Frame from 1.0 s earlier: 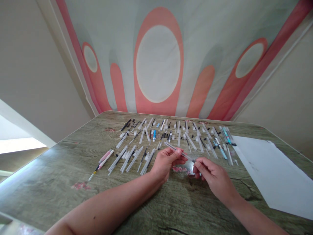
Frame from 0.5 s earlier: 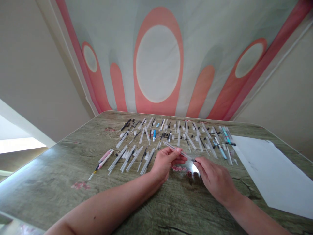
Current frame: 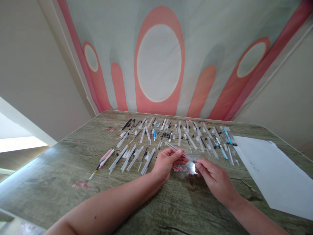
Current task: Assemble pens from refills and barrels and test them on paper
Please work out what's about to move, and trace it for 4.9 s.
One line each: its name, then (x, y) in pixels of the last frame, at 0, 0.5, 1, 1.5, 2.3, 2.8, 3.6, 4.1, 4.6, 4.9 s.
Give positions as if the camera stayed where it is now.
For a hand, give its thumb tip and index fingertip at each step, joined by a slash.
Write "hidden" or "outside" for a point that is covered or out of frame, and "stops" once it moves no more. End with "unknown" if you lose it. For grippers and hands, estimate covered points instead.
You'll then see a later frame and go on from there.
clear pen with black end: (181, 153) (181, 153) (181, 153) (185, 153) (301, 163) outside (237, 147) (273, 168) (271, 193) (273, 182)
white sheet of paper: (277, 174) (277, 174) (277, 174) (277, 174) (277, 174) (277, 174) (294, 182) (310, 226) (242, 213) (252, 219)
left hand: (183, 151)/(183, 153) (183, 152)/(183, 152) (182, 151)/(183, 152) (179, 148)/(182, 149) (221, 222)/(235, 211) outside/(293, 217) outside/(300, 216) outside unknown
right hand: (197, 166)/(197, 172) (196, 163)/(197, 174) (196, 164)/(196, 172) (195, 167)/(195, 160) (272, 153)/(275, 156) (291, 183)/(282, 179) (233, 145)/(232, 141) (264, 164)/(260, 156) (263, 190)/(256, 181) (254, 173)/(242, 163)

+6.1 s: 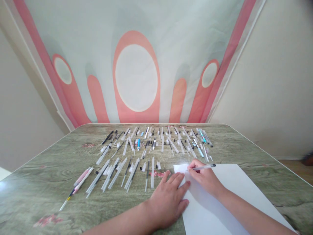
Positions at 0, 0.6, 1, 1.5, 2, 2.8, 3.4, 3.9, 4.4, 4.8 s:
clear pen with black end: (202, 168) (202, 169) (202, 169) (203, 169) (202, 169) (206, 168) (196, 158) (193, 169) (182, 167) (180, 170)
clear pen cap: (158, 165) (158, 165) (158, 165) (158, 165) (158, 165) (158, 165) hidden hidden (166, 156) (171, 159)
right hand: (189, 169)/(191, 173) (190, 170)/(190, 174) (190, 170)/(191, 173) (190, 170)/(191, 174) (191, 170)/(191, 174) (191, 166)/(190, 167) (191, 158)/(185, 152) (189, 162)/(186, 163) (186, 172)/(182, 166) (184, 174)/(180, 170)

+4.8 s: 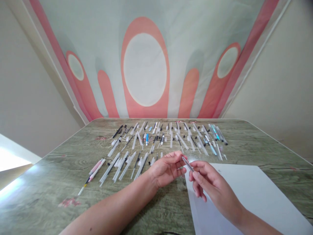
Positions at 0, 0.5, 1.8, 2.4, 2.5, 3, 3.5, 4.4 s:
clear pen with black end: (191, 168) (191, 167) (191, 167) (194, 164) (194, 164) (199, 166) (202, 169) (202, 169)
clear pen cap: (181, 155) (182, 156) (181, 156) (172, 150) (173, 149) (182, 155) (183, 160) (183, 160)
left hand: (181, 156)/(181, 157) (181, 156)/(181, 158) (183, 156)/(182, 159) (177, 150)/(175, 153) (177, 151)/(176, 155) (184, 158)/(184, 158) (182, 158)/(182, 161) (184, 160)/(184, 163)

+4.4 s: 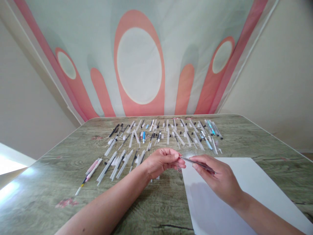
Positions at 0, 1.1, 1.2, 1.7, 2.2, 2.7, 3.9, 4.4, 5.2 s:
clear pen with black end: (197, 164) (194, 155) (192, 154) (182, 163) (182, 162) (175, 162) (163, 166) (164, 168) (166, 163)
clear pen cap: (179, 156) (174, 148) (166, 144) (170, 151) (172, 154) (170, 152) (156, 153) (157, 156) (157, 149)
left hand: (179, 156)/(180, 159) (173, 149)/(176, 151) (167, 140)/(172, 146) (169, 144)/(172, 149) (175, 147)/(174, 150) (173, 146)/(177, 147) (166, 140)/(171, 153) (166, 145)/(171, 154) (161, 137)/(170, 147)
right hand: (196, 168)/(191, 162) (196, 160)/(193, 155) (196, 161)/(192, 155) (188, 167)/(185, 163) (189, 167)/(186, 163) (183, 168)/(181, 175) (176, 178)/(179, 190) (176, 182)/(179, 193) (177, 174)/(179, 175)

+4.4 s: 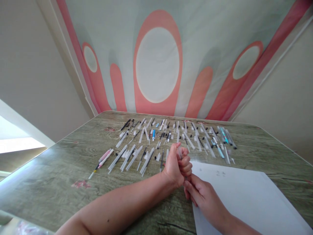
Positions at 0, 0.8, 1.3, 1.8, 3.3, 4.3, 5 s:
clear pen with black end: (184, 166) (184, 161) (218, 137) (232, 138) (236, 140) stops
clear pen cap: (179, 152) (179, 146) (215, 125) (228, 131) stops
translucent pen barrel: (168, 166) (168, 166) (168, 166) (168, 166) (168, 166) (167, 165) (180, 160)
small black pen end plug: hidden hidden (170, 158) (170, 158) (171, 158) (182, 167) hidden
left hand: (180, 144)/(184, 155) (176, 136)/(184, 147) (204, 175)/(207, 168) (211, 210)/(213, 198) (171, 157)/(173, 156) (165, 157)/(170, 158) (177, 151)/(176, 149)
right hand: (185, 182)/(188, 194) (187, 175)/(188, 176) (220, 149)/(218, 149) (236, 142)/(237, 140) (180, 176)/(183, 184) (184, 169)/(185, 170) (188, 165)/(184, 163)

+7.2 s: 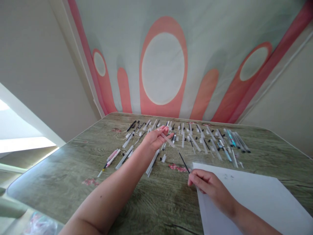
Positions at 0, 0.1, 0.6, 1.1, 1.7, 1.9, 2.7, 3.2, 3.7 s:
translucent pen barrel: (167, 139) (167, 139) (170, 140) (170, 141) (183, 151) (180, 148) (189, 153) (187, 146) (189, 146)
black ink refill: (185, 164) (184, 165) (185, 165) (185, 166) (190, 161) (188, 157) (192, 155) (188, 146) (190, 146)
small black pen end plug: hidden hidden hidden hidden hidden hidden hidden (203, 162) (205, 154)
left hand: (164, 130)/(164, 126) (163, 130)/(163, 126) (166, 130)/(167, 126) (167, 131)/(169, 126) (178, 139)/(181, 139) (173, 137)/(176, 137) (180, 140)/(184, 139) (176, 140)/(179, 140) (177, 140)/(179, 140)
right hand: (191, 176)/(191, 188) (189, 177)/(190, 189) (190, 176)/(192, 189) (190, 176)/(193, 188) (198, 163)/(191, 173) (196, 167)/(191, 173) (199, 164)/(195, 171) (201, 162)/(198, 158) (207, 156)/(204, 153)

